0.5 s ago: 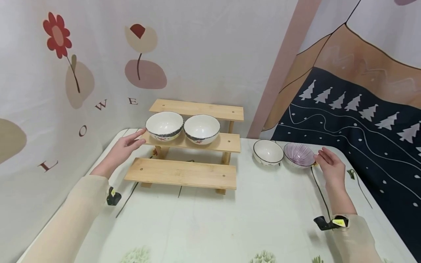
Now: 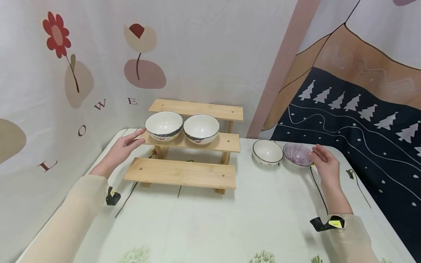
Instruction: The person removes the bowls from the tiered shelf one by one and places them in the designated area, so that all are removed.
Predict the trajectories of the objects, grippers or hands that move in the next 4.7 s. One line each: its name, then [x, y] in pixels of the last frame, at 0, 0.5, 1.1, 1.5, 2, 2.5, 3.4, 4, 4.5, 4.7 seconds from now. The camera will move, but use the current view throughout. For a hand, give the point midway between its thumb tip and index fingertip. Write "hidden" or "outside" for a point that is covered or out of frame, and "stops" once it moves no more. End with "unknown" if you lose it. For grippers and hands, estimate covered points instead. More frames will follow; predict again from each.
right hand: [310, 148] [297, 147] [277, 141] [263, 138] [250, 135] [238, 131] [221, 127] [212, 128] [207, 129] [205, 128]

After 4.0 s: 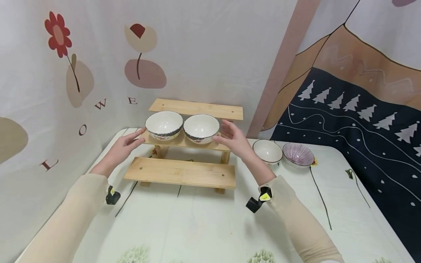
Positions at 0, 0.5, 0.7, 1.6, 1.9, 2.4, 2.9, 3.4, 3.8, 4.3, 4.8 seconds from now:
white bowl with dark patterned band: [201, 129] [201, 129] [202, 129] [201, 129] [201, 129] [206, 129] [212, 131] [219, 133] [231, 137] [245, 146] [258, 153]
right hand: [212, 128] [207, 129] [206, 128] [206, 126] [207, 126] [212, 127] [219, 129] [228, 131] [239, 136] [254, 145] [267, 151]

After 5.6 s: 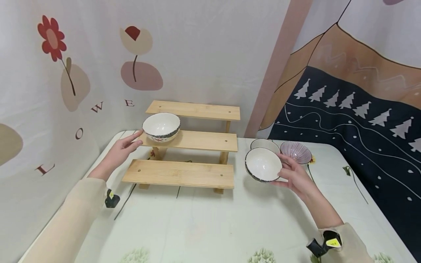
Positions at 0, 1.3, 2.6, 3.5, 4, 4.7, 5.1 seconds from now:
white bowl with dark patterned band: [264, 165] [268, 176] stops
right hand: [273, 163] [275, 174] [276, 173] [275, 163] [273, 157] [261, 147] [249, 142]

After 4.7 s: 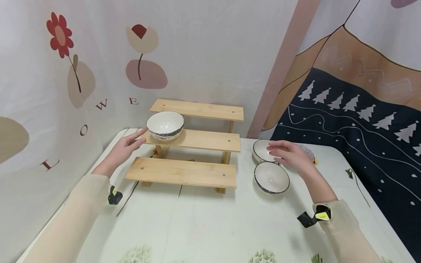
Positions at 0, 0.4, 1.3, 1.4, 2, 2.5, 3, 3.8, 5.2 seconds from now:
white bowl with dark patterned band: [165, 126] [165, 126] [165, 126] [165, 126] [165, 126] [165, 126] [164, 126] [170, 124] [214, 127]
right hand: [264, 147] [252, 142] [216, 128] [209, 126] [182, 123] [173, 122] [172, 122] [179, 122] [223, 125]

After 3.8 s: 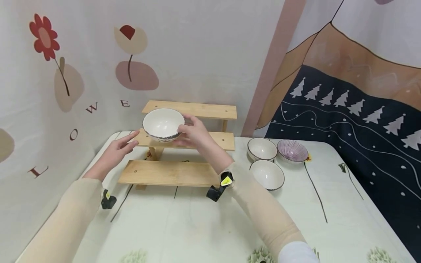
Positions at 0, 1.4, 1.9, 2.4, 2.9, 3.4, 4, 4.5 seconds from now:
white bowl with dark patterned band: [163, 125] [207, 127] [229, 132] [251, 138] [270, 147] [289, 156] [301, 166] [303, 173]
right hand: [172, 123] [216, 124] [238, 131] [260, 137] [278, 146] [296, 155] [309, 167] [310, 173]

